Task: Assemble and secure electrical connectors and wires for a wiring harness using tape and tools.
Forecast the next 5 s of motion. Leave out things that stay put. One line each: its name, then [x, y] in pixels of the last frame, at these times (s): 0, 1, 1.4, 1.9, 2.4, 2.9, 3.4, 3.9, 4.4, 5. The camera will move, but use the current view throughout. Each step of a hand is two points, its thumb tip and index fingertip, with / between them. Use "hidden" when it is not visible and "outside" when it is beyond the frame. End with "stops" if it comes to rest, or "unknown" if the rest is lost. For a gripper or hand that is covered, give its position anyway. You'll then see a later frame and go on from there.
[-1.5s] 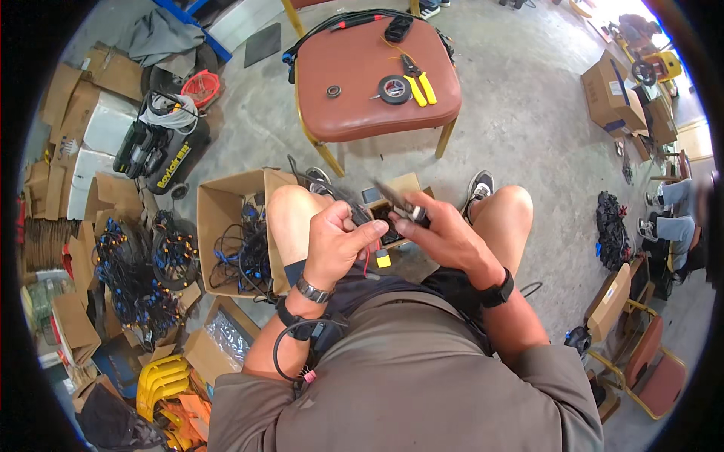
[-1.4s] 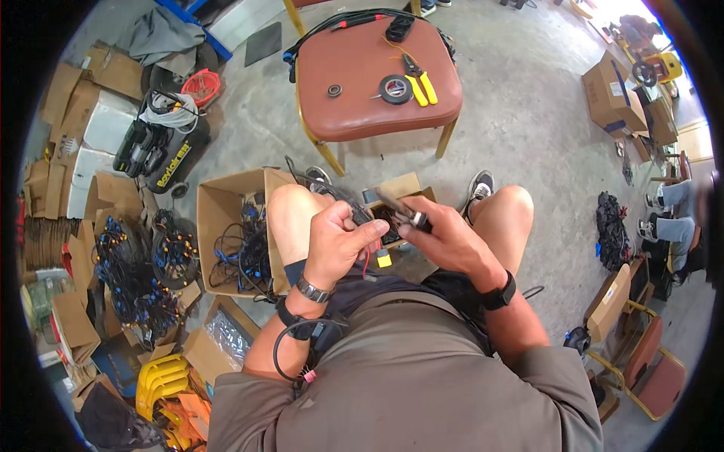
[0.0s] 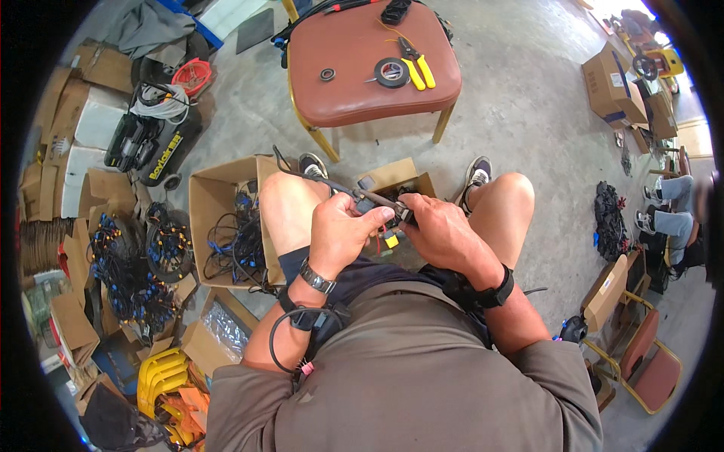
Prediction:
needle-nose pliers with black and grey handles: [397, 209] [404, 216] [397, 216] [395, 215] [401, 216] [411, 221] [415, 216] [463, 178] [437, 202] [418, 210]
black wiring harness with yellow connector and red wire: [364, 206] [362, 204] [358, 204] [360, 202] [361, 203] [360, 216] [354, 217] [321, 187] [346, 190] [347, 190]
left hand: [392, 212]/[373, 219] [377, 219]/[372, 212] [370, 209]/[368, 205] [371, 206]/[365, 199] [379, 213]/[373, 204] [379, 232]/[376, 226] [372, 232]/[369, 226] [340, 200]/[337, 187] [366, 206]/[360, 193] [369, 202]/[357, 193]
right hand: [407, 227]/[408, 200] [404, 231]/[409, 215] [400, 231]/[403, 220] [392, 234]/[392, 222] [395, 231]/[396, 222] [405, 236]/[410, 224] [410, 234]/[410, 220] [438, 199]/[440, 188] [417, 222]/[423, 203] [405, 231]/[406, 210]

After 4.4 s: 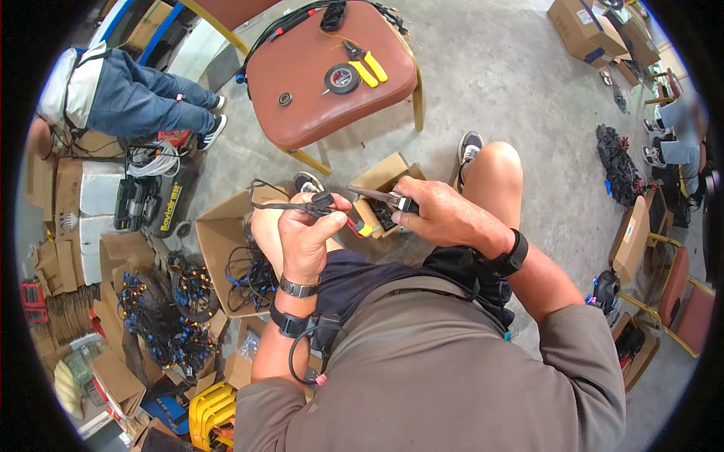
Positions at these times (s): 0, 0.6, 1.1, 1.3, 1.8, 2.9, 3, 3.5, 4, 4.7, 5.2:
needle-nose pliers with black and grey handles: [394, 200] [381, 212] [406, 122] [399, 68] [390, 55] stops
black wiring harness with yellow connector and red wire: [320, 207] [323, 205] [316, 202] [318, 198] [338, 197] [333, 222] [333, 223] [347, 225] [352, 229] [356, 213] [366, 193]
left hand: [342, 217]/[334, 205] [347, 211]/[334, 206] [339, 205]/[328, 201] [343, 202]/[331, 196] [360, 205]/[348, 202] [339, 236]/[357, 220] [334, 237]/[354, 219] [362, 245]/[360, 220] [369, 244]/[362, 220] [373, 234]/[361, 213] [331, 189]/[328, 179]
right hand: [400, 219]/[401, 198] [391, 230]/[389, 209] [412, 145]/[408, 129] [401, 83]/[402, 67] [409, 87]/[401, 61] [367, 216]/[346, 206] [367, 220]/[347, 208] [375, 227]/[358, 211] [375, 230]/[350, 209] [370, 229]/[354, 204] [376, 206]/[363, 193]

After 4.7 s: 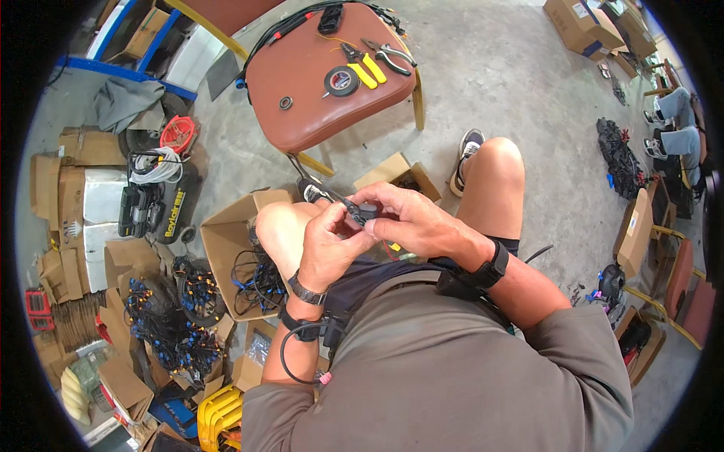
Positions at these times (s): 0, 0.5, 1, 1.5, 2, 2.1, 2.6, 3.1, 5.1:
black wiring harness with yellow connector and red wire: [360, 214] [369, 193] [372, 166] [384, 211] [325, 304] [319, 301] [326, 326] [367, 353] [335, 260]
left hand: [378, 234]/[365, 214] [334, 190]/[331, 181] [358, 179]/[356, 165] [312, 234]/[306, 230] [333, 374]/[343, 357] [347, 381]/[354, 362] [344, 356]/[345, 349] [339, 351]/[344, 344] [86, 95]/[92, 98]
right hand: [374, 229]/[358, 205] [379, 206]/[366, 194] [383, 181]/[368, 165] [405, 221]/[374, 197] [363, 320]/[333, 323] [360, 320]/[327, 325] [351, 371]/[335, 384] [353, 372]/[352, 368] [303, 253]/[288, 247]

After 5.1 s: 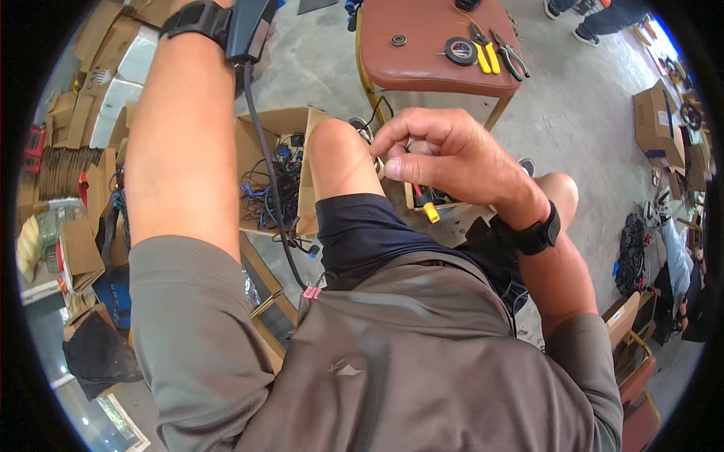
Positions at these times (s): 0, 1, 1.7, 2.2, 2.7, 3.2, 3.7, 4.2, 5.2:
black wiring harness with yellow connector and red wire: [420, 189] [405, 228] [468, 148] [498, 294] [496, 337] [488, 346] [492, 343] [487, 346] [491, 339]
left hand: outside outside [466, 158]/[459, 109] [497, 307]/[509, 302] [498, 353]/[504, 322] [494, 357]/[511, 351] [492, 359]/[496, 350] [487, 352]/[489, 349] [488, 350]/[498, 349]
right hand: [392, 166]/[378, 153] [376, 226]/[360, 199] [491, 132]/[465, 118] [541, 309]/[536, 307] [471, 387]/[469, 384] [487, 364]/[481, 363] [491, 360]/[487, 359] [491, 362]/[489, 359] [492, 366]/[484, 362]

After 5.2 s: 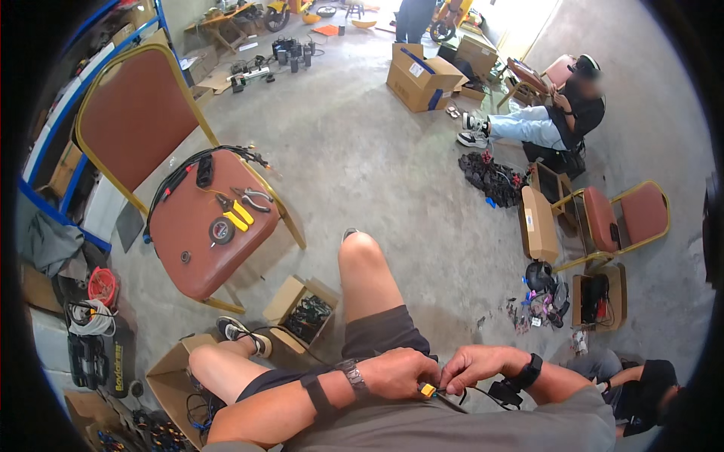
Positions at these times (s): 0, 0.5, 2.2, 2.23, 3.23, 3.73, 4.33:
black wiring harness with yellow connector and red wire: [421, 384] [422, 395] [418, 386] [418, 385] [426, 403] [428, 399] [167, 294]
left hand: [427, 392]/[437, 382] [420, 397]/[433, 391] [432, 394]/[432, 381] [434, 393]/[434, 380] [425, 404]/[443, 400] [423, 399]/[444, 385] [184, 274]/[180, 272]
right hand: [448, 393]/[443, 394] [463, 406]/[461, 408] [437, 397]/[442, 401] [436, 396]/[442, 402] [498, 168]/[495, 184] [349, 75]/[340, 84] [281, 271]/[286, 270]

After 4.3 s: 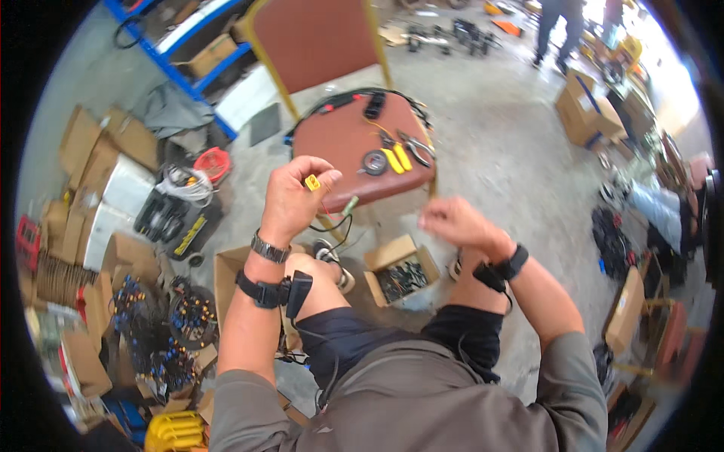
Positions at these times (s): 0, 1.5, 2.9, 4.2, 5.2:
black wiring harness with yellow connector and red wire: [311, 188] [346, 179] [355, 165] stops
left hand: [339, 178]/[335, 176] [352, 186]/[351, 171] [338, 159]/[351, 168] [325, 157]/[341, 163] [322, 156]/[361, 158]
right hand: [423, 223]/[425, 225] [385, 158]/[382, 162] [383, 164]/[377, 162] [372, 169]/[363, 169] [396, 154]/[390, 156]

